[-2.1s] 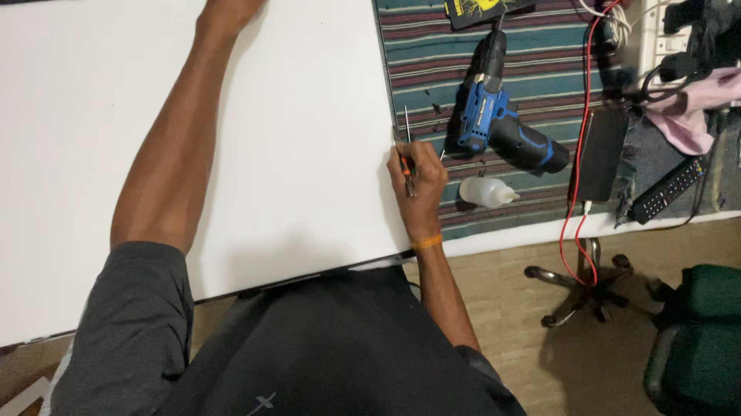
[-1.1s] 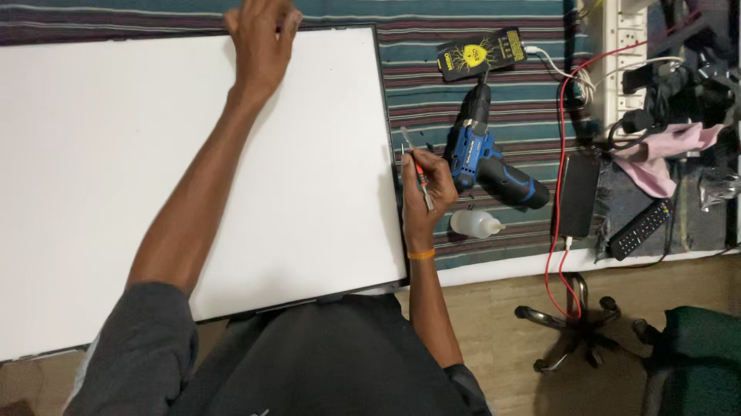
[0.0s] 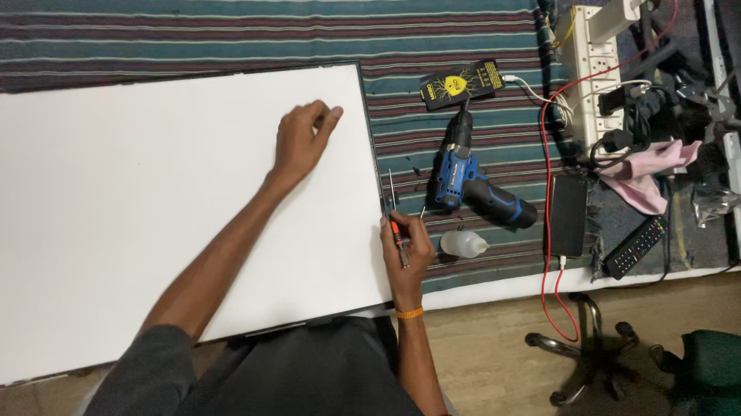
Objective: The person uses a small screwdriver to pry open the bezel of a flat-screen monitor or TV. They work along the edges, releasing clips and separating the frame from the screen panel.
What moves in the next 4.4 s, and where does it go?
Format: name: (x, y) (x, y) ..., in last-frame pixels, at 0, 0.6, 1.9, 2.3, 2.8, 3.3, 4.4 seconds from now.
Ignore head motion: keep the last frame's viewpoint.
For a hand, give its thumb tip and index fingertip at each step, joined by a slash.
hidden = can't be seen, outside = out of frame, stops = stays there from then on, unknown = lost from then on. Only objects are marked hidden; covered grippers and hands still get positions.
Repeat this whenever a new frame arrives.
small orange-and-black screwdriver: (395, 233) (392, 239) (413, 235) (414, 236) (408, 214) (388, 193) (383, 161)
left hand: (338, 113)/(328, 127) (341, 68)/(334, 64) (390, 207)/(382, 196) (393, 205)/(385, 200) (367, 148)/(355, 146) (342, 66)/(332, 85) (341, 63)/(335, 83)
right hand: (385, 222)/(392, 215) (383, 228)/(389, 225) (403, 223)/(410, 213) (404, 223)/(410, 213) (397, 206)/(404, 197) (377, 179)/(382, 177) (373, 156)/(379, 153)

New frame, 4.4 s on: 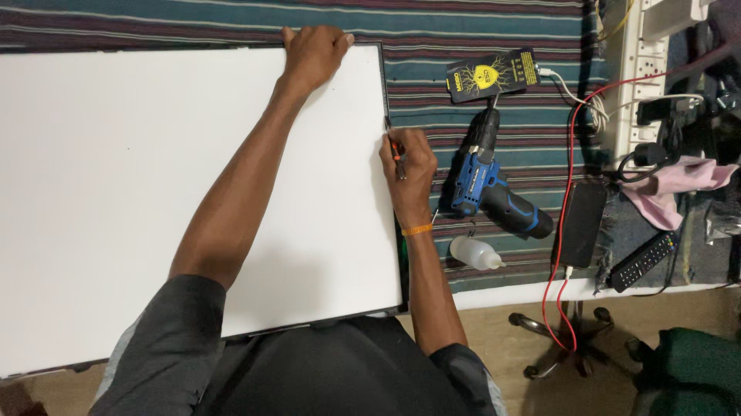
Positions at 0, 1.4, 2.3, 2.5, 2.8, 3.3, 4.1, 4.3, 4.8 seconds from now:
small orange-and-black screwdriver: (395, 151) (399, 156) (398, 127) (395, 105) (393, 94) (395, 79) (396, 70) (450, 115) (440, 266)
left hand: (355, 31)/(347, 53) (358, 31)/(348, 57) (361, 31)/(350, 56) (361, 32)/(349, 57) (362, 34)/(352, 56) (362, 35)/(354, 57) (362, 35)/(353, 57) (361, 34)/(351, 57) (230, 97)/(235, 89)
right hand: (385, 145)/(392, 142) (389, 144)/(394, 147) (387, 108)/(390, 111) (384, 100)/(390, 106) (385, 90)/(390, 98) (385, 72)/(390, 80) (386, 59)/(389, 65) (437, 86)/(434, 88) (437, 240)/(426, 232)

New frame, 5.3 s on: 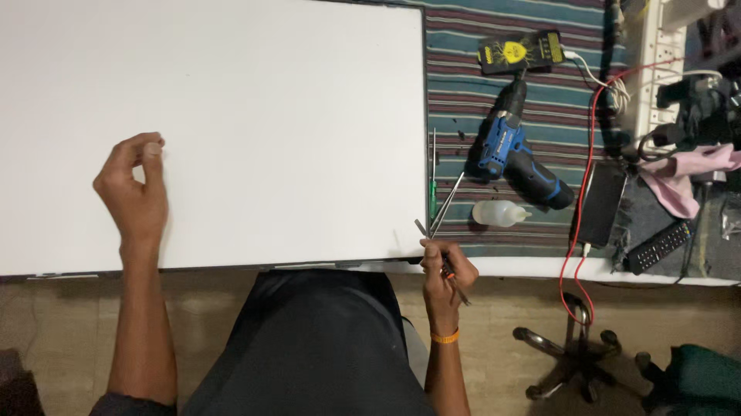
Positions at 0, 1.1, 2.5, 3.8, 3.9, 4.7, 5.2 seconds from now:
small orange-and-black screwdriver: (443, 262) (238, 205) (54, 302) (48, 300) (43, 300) (44, 290) (34, 287)
left hand: (151, 146)/(158, 141) outside (89, 253)/(112, 242) (77, 245)/(96, 242) stops
right hand: (436, 244)/(426, 243) (222, 207)/(226, 192) (46, 280)/(46, 277) (41, 275)/(40, 273) (36, 278)/(35, 274) (41, 275)/(33, 263) (29, 270)/(23, 261)

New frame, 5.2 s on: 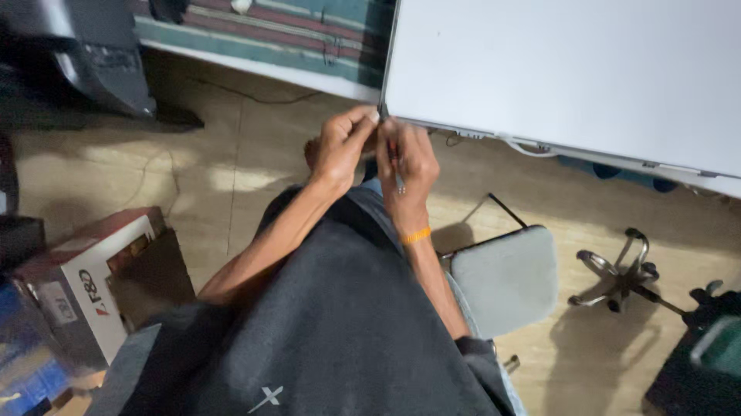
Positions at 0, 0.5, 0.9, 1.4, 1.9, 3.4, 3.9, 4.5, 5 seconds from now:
small orange-and-black screwdriver: (393, 151) (389, 150) (393, 134) (392, 129) (390, 131) (386, 127) (392, 117) (391, 98) (393, 101)
left hand: (373, 114)/(385, 113) (371, 114)/(384, 113) (372, 114)/(384, 111) (370, 118)/(382, 114) (368, 116)/(381, 115) (381, 27)/(422, 38) (382, 23)/(423, 33) (380, 25)/(416, 49) (379, 26)/(414, 43)
right hand: (383, 134)/(388, 124) (381, 130)/(386, 118) (385, 131)/(388, 116) (382, 119)/(389, 112) (379, 121)/(385, 110) (379, 118)/(386, 103) (382, 111)/(388, 90) (380, 104)/(386, 88) (382, 103)/(387, 88)

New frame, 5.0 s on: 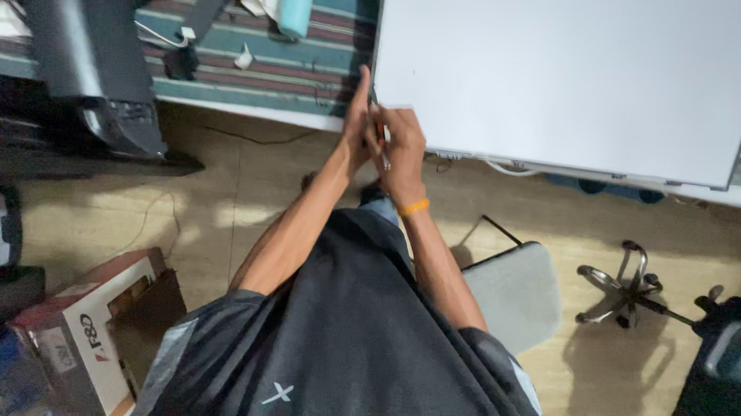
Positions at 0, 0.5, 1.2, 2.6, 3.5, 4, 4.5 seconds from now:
small orange-and-black screwdriver: (380, 132) (381, 150) (382, 131) (383, 126) (385, 109) (389, 91) (392, 57)
left hand: (364, 68)/(397, 80) (360, 69)/(392, 76) (361, 68)/(386, 97) (364, 66)/(392, 89) (364, 73)/(388, 77) (363, 71)/(378, 58) (366, 68)/(392, 63)
right hand: (370, 134)/(374, 120) (372, 137)/(375, 131) (371, 126)/(374, 118) (374, 109)/(378, 102) (378, 84)/(384, 88) (377, 81)/(383, 77) (379, 68)/(386, 67)

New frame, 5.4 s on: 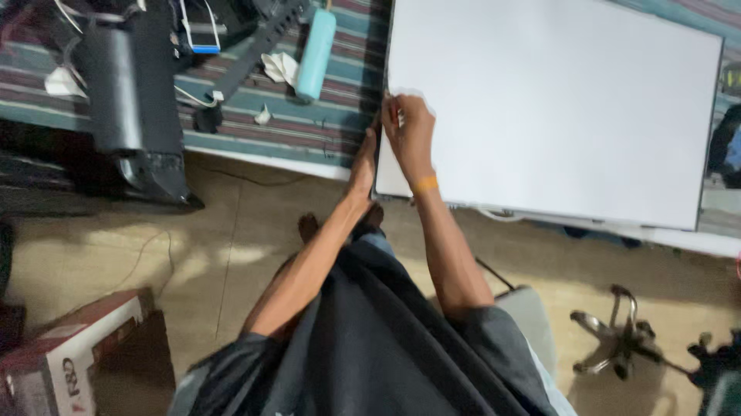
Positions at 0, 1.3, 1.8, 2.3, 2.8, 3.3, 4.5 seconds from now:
small orange-and-black screwdriver: (396, 111) (415, 149) (403, 141) (417, 149) (402, 156) (382, 178) (384, 154)
left hand: (369, 127)/(384, 113) (348, 113)/(350, 117) (346, 88)/(336, 91) (378, 99)/(379, 99) (366, 94)/(368, 113) (356, 77)/(381, 81) (358, 81)/(387, 75)
right hand: (384, 107)/(392, 113) (399, 146)/(396, 137) (389, 133)/(395, 121) (405, 134)/(406, 128) (390, 141)/(397, 133) (373, 163)/(380, 151) (377, 144)/(380, 128)

